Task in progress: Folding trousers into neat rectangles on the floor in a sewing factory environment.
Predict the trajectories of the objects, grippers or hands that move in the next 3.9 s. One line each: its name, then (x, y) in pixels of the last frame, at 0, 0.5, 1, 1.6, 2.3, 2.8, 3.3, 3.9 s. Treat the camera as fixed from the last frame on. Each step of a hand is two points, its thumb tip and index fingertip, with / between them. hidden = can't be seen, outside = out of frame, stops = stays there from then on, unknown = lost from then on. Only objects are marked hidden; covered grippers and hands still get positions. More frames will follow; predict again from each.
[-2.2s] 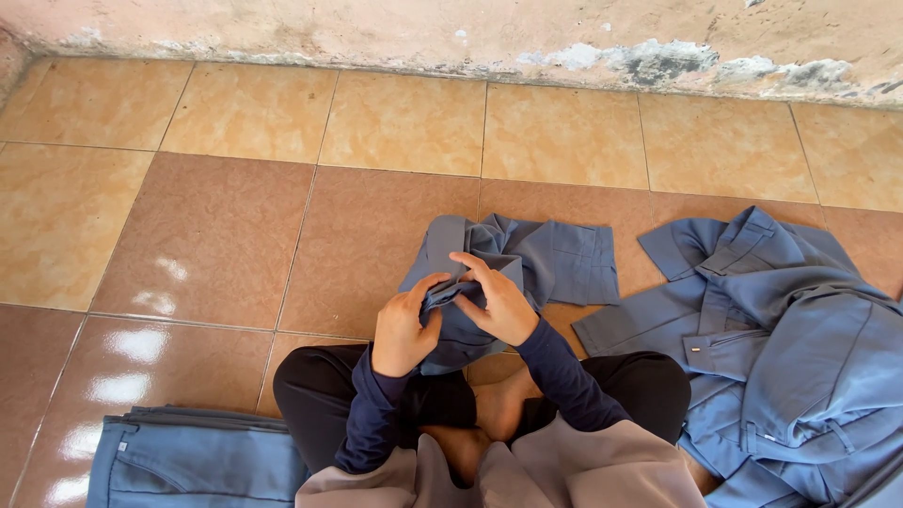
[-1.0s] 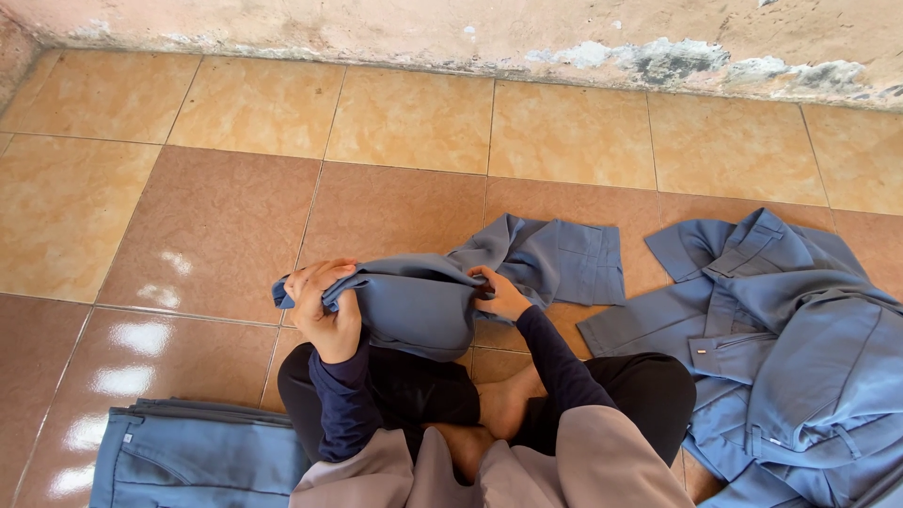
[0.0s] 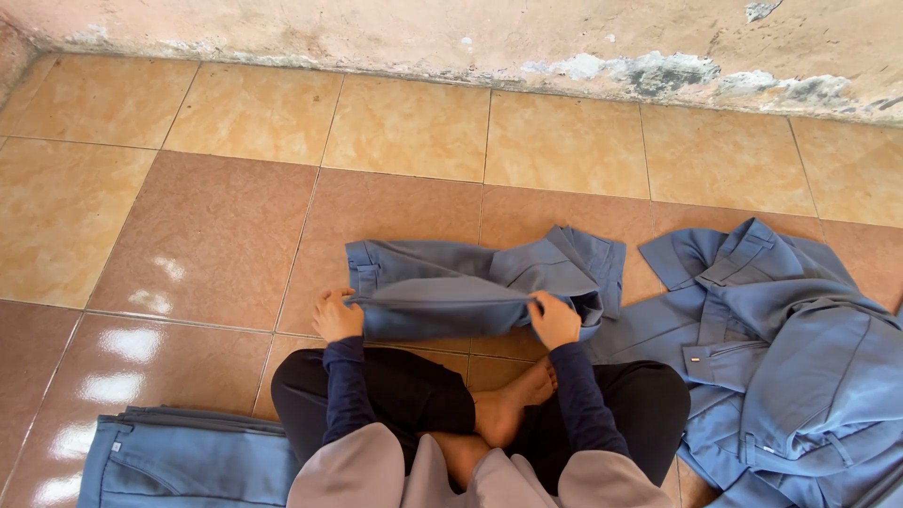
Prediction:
blue-grey trousers: (473, 286) (478, 287) (477, 285) (428, 273) (463, 251) (462, 288) (448, 198) (450, 261)
left hand: (353, 307)/(351, 296) (470, 342)/(468, 318) (440, 296)/(440, 288) (380, 258)/(376, 263) (307, 252)/(311, 233) (352, 275)/(337, 261) (331, 217)/(323, 196) (420, 308)/(408, 279)
right hand: (532, 305)/(532, 299) (518, 303)/(519, 298) (511, 310)/(509, 299) (538, 311)/(537, 298) (642, 271)/(646, 266) (629, 304)/(641, 306) (657, 244)/(673, 243) (582, 316)/(590, 313)

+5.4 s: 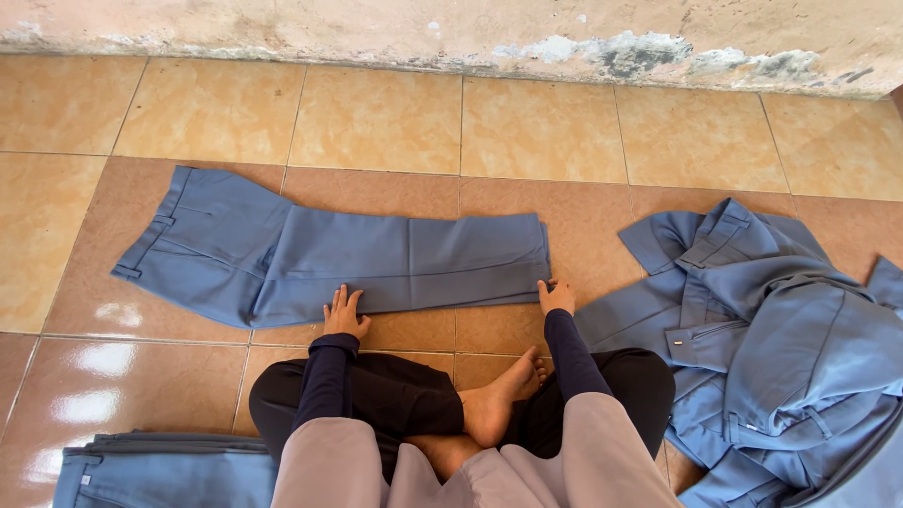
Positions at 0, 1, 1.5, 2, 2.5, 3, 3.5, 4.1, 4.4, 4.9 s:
blue-grey trousers: (346, 258) (345, 259) (349, 263) (394, 260) (378, 259) (376, 259) (394, 270) (386, 270) (375, 272) (371, 271)
left hand: (364, 318)/(360, 289) (368, 316)/(363, 289) (373, 317)/(364, 289) (376, 313)/(365, 291) (377, 317)/(365, 291) (366, 311)/(364, 308) (386, 327)/(385, 323) (447, 307)/(446, 305) (498, 290)/(496, 299) (465, 287)/(455, 286)
right hand: (539, 279)/(551, 283) (548, 288)/(558, 289) (555, 287)/(566, 288) (626, 300)/(634, 304) (548, 309)/(557, 299) (549, 310)/(560, 304) (572, 315)/(582, 311) (544, 306)/(550, 297) (515, 305)/(516, 298) (509, 309)/(515, 297)

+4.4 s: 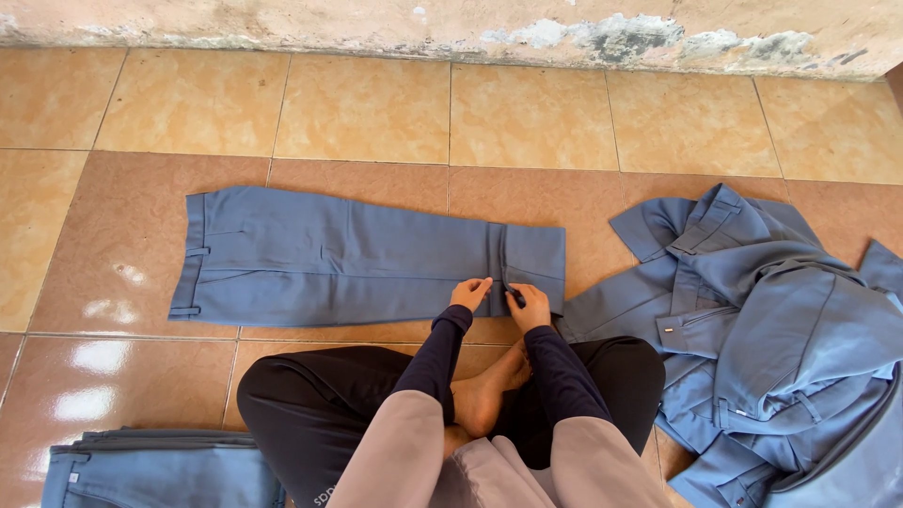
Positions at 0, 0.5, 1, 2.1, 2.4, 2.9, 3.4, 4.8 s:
blue-grey trousers: (367, 261) (363, 260) (338, 260) (347, 259) (420, 268) (467, 274) (448, 272) (413, 272)
left hand: (491, 278)/(489, 286) (458, 275)/(449, 274) (377, 276)/(375, 269) (365, 292)/(346, 281) (366, 289)/(342, 275) (382, 298)/(358, 276) (382, 299)/(358, 276) (395, 267)/(387, 263)
right hand: (508, 292)/(509, 285) (502, 296)/(508, 285) (498, 299)/(511, 297) (502, 289)/(508, 288) (584, 284)/(589, 288) (622, 280)/(629, 280) (547, 286)/(552, 280) (484, 294)/(493, 278)

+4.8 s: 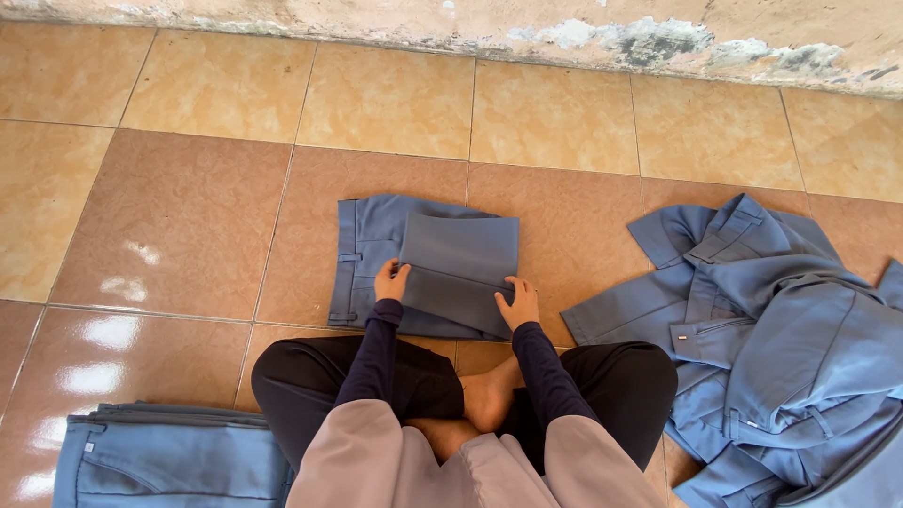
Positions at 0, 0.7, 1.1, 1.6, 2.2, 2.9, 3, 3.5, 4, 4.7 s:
blue-grey trousers: (426, 268) (404, 269) (402, 269) (438, 263) (444, 257) stops
left hand: (408, 262)/(400, 258) (343, 286)/(315, 276) (420, 311)/(381, 292) (430, 293)/(422, 262) (433, 328)/(420, 267) (390, 282)/(371, 284) (389, 290)/(372, 286) (395, 295)/(383, 293) (392, 304)/(372, 297) (396, 299)/(373, 292)
right hand: (495, 294)/(505, 279) (471, 302)/(481, 281) (469, 303)/(471, 293) (480, 307)/(485, 300) (494, 309)/(507, 300) (478, 301)/(489, 296) (474, 302)/(485, 297) (465, 306)/(478, 295) (468, 314)/(474, 308) (472, 307)/(489, 300)

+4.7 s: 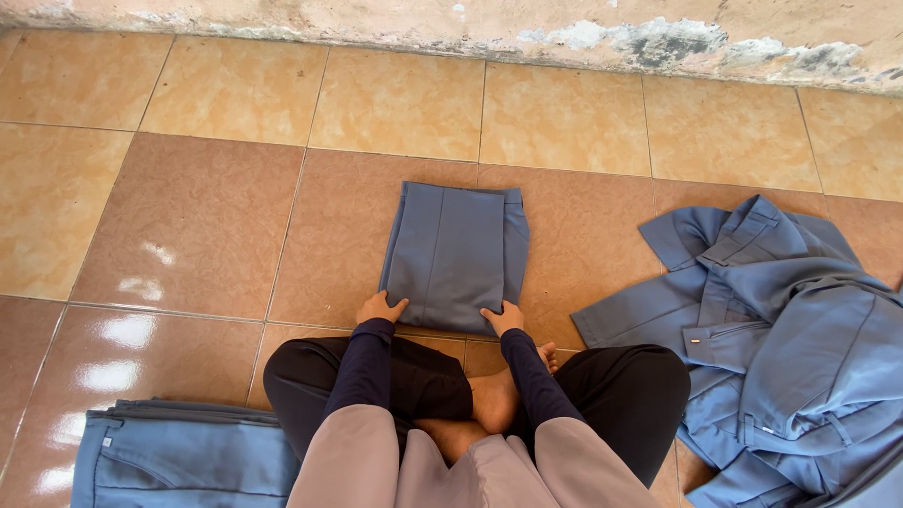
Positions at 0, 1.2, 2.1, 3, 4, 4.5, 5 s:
blue-grey trousers: (456, 257) (454, 257) (458, 255) (513, 248) (491, 257) (464, 265) (464, 264)
left hand: (406, 299)/(384, 292) (399, 291)/(376, 290) (450, 336)/(430, 279) (517, 291)/(509, 281) (427, 301)/(415, 293) (410, 292)/(394, 291) (408, 286)/(400, 292)
right hand: (482, 307)/(499, 300) (480, 309)/(501, 301) (500, 295)/(517, 278) (436, 296)/(444, 274) (534, 298)/(553, 291) (509, 292)/(517, 288) (521, 292)/(524, 289)

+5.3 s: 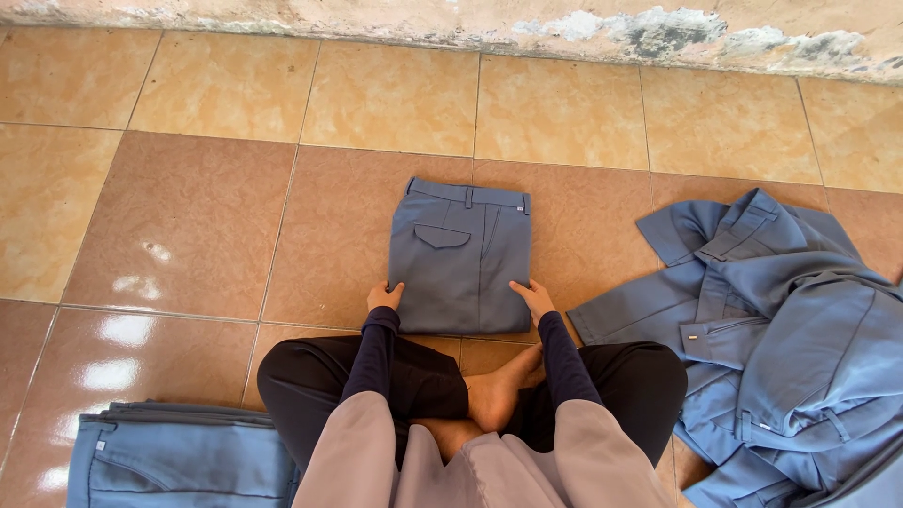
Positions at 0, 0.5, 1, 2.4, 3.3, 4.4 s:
blue-grey trousers: (460, 257) (458, 255) (460, 255) (464, 264) (491, 267) (312, 312)
left hand: (402, 280)/(390, 282) (399, 277)/(387, 279) (398, 278)/(388, 279) (419, 275)/(397, 274) (423, 259)/(425, 270) (215, 365)/(235, 373)
right hand: (510, 281)/(516, 277) (492, 282)/(513, 277) (512, 282)/(519, 282) (506, 289)/(523, 279) (543, 275)/(561, 270) (387, 284)/(399, 261)

